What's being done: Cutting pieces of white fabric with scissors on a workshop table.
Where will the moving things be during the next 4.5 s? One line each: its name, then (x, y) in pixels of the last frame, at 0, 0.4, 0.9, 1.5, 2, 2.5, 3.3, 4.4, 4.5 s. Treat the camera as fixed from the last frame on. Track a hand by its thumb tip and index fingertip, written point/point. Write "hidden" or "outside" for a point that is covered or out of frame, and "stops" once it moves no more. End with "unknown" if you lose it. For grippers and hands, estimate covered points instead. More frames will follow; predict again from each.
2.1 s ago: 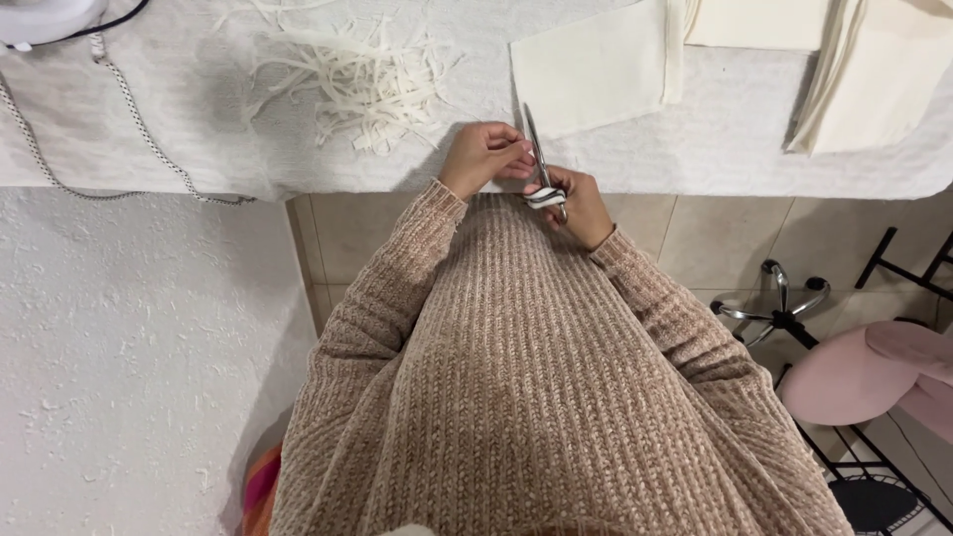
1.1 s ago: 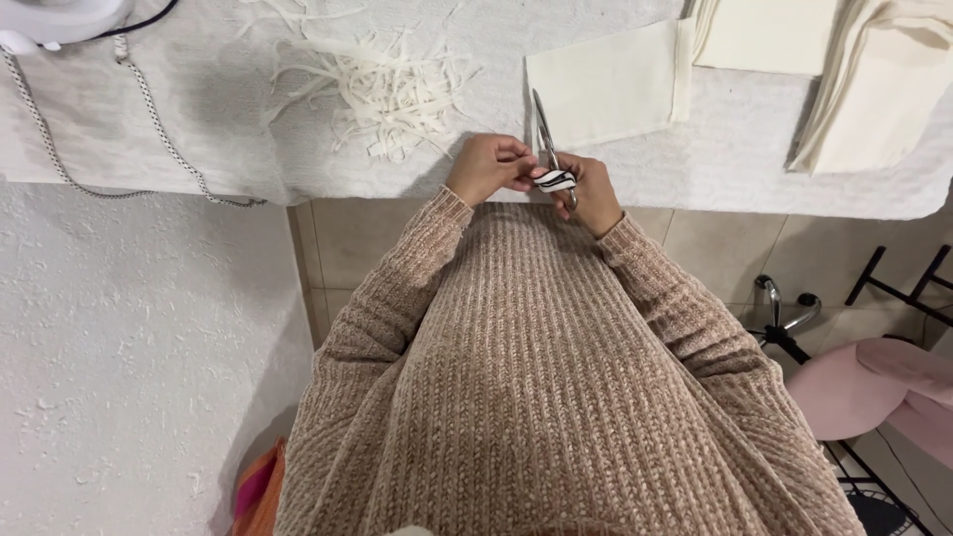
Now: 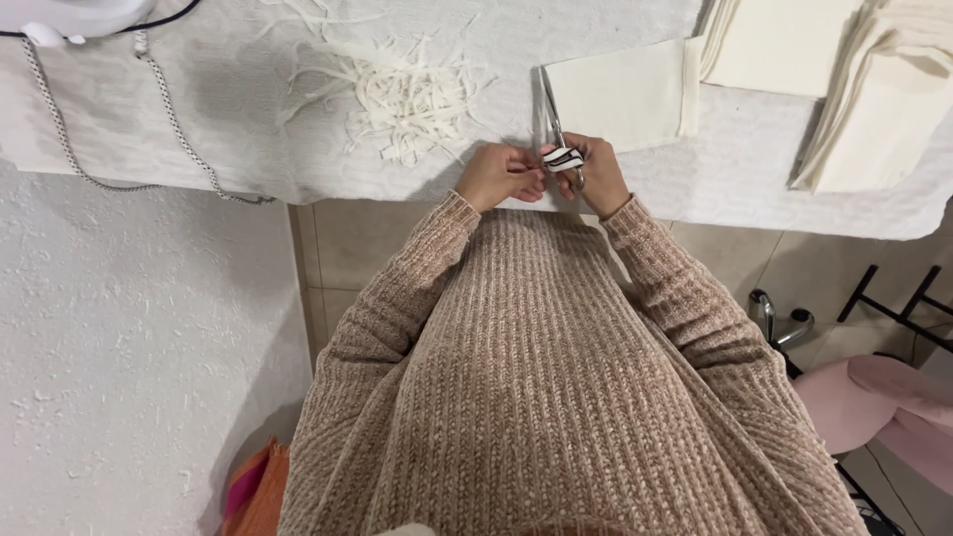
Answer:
metal scissors: (558, 131) (557, 124) (731, 129) (793, 80) (793, 80) (793, 80) (793, 80) (735, 137) (734, 141)
white fabric piece: (622, 97) (622, 98) (610, 85) (618, 46) outside outside hidden hidden hidden
white fabric piece: hidden hidden hidden hidden hidden hidden outside (598, 82) (595, 86)
left hand: (541, 175)/(538, 170) (534, 177)/(535, 174) (396, 117)/(387, 107) (563, 45)/(561, 22) outside unknown
right hand: (542, 146)/(556, 166) (540, 137)/(554, 156) (700, 162)/(721, 127) (725, 72)/(750, 23) outside outside outside (691, 155)/(703, 146) (712, 159)/(745, 144)

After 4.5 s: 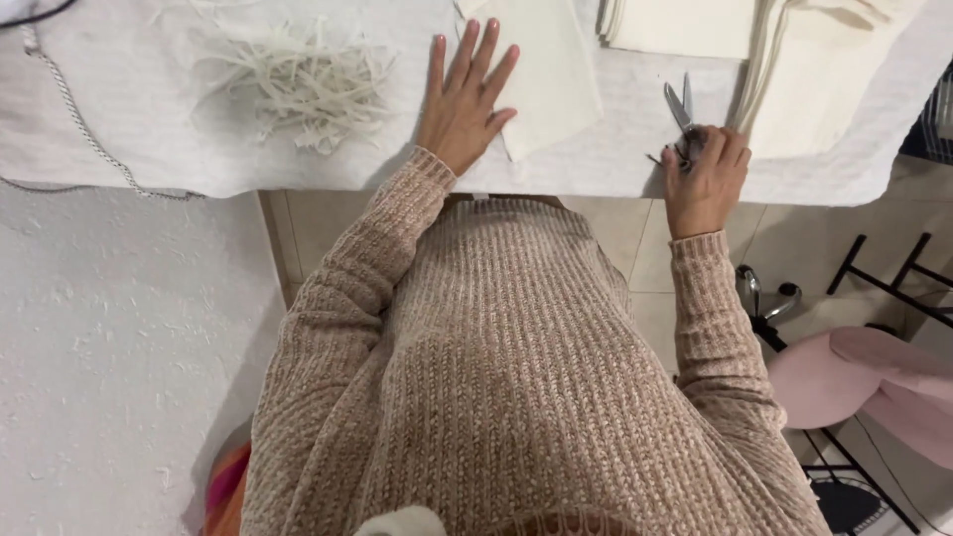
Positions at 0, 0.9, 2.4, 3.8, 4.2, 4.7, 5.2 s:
metal scissors: (686, 131) (549, 207) (529, 205) (520, 166) (517, 158) (514, 146) (510, 128)
white fabric piece: (543, 74) (504, 82) (506, 92) (511, 84) (512, 84) stops
left hand: (521, 108)/(516, 50) (484, 165)/(481, 147) (499, 171)/(500, 170) (503, 180)/(502, 174) (505, 182)/(502, 176) stops
right hand: (665, 149)/(695, 133) (558, 248)/(544, 212) (508, 230)/(526, 233) (496, 188)/(515, 197) (492, 178)/(510, 188) (490, 168)/(509, 179) (485, 150)/(506, 163)

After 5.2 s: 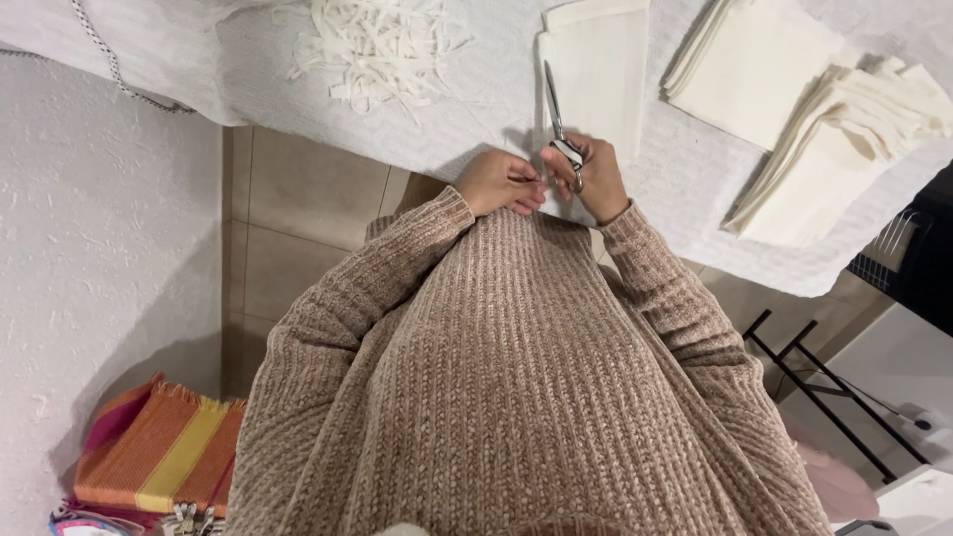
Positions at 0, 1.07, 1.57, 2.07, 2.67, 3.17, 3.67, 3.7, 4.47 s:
metal scissors: (560, 130) (564, 84) (592, 43) outside (706, 129) (548, 232) (551, 220) (551, 220) (557, 209)
white fabric piece: (596, 82) (591, 67) (591, 67) (592, 61) (598, 115) (613, 132) (625, 143) stops
thin white fabric strip: (541, 131) (520, 135) hidden hidden hidden hidden hidden hidden hidden
left hand: (539, 188)/(536, 179) (526, 186)/(523, 175) (417, 80)/(436, 59) (538, 97)/outside (526, 94)/(528, 85) (531, 166)/(529, 160) (545, 176)/(542, 173) stops
right hand: (539, 147)/(554, 166) (546, 103)/(563, 110) unknown

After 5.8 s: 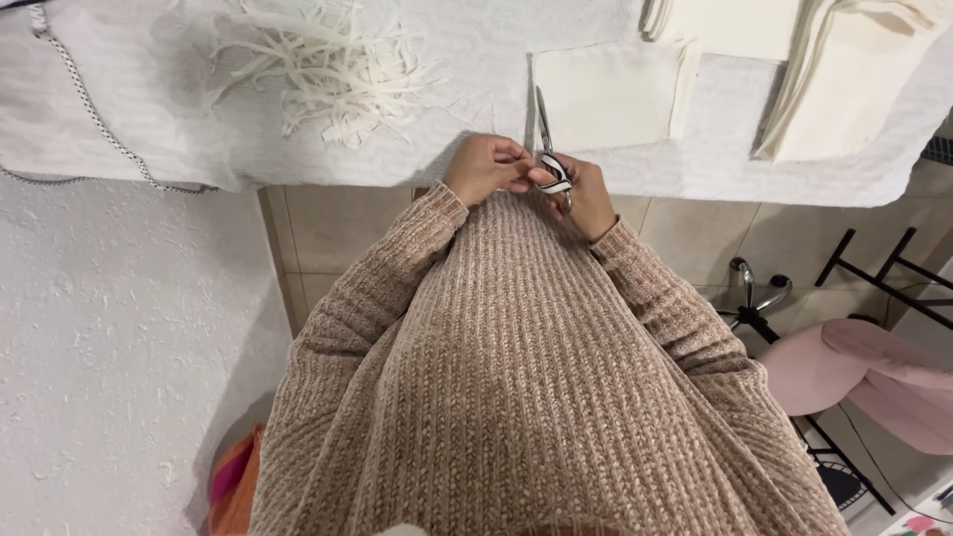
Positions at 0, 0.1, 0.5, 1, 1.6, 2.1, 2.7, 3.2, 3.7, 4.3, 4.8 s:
metal scissors: (548, 152) (548, 152) (551, 144) (552, 124) (550, 111) (723, 96) (718, 32) stops
white fabric piece: (614, 95) (612, 95) (616, 96) (620, 96) (625, 95) (597, 82) (572, 51) outside outside hidden hidden
white fabric piece: (725, 25) (725, 25) (725, 25) (725, 25) (725, 25) (725, 25) (725, 25) (725, 25) (725, 25) outside outside
left hand: (528, 162)/(526, 158) (528, 162)/(525, 157) (529, 165)/(526, 162) (525, 169)/(523, 161) (517, 167)/(519, 161) (373, 86)/(361, 68) (539, 17)/(536, 5) outside outside outside outside
right hand: (529, 169)/(545, 187) (528, 170)/(545, 185) (530, 158)/(546, 176) (528, 143)/(547, 164) (531, 129)/(551, 149) (697, 136)/(723, 90) (596, 37)/outside outside outside outside outside

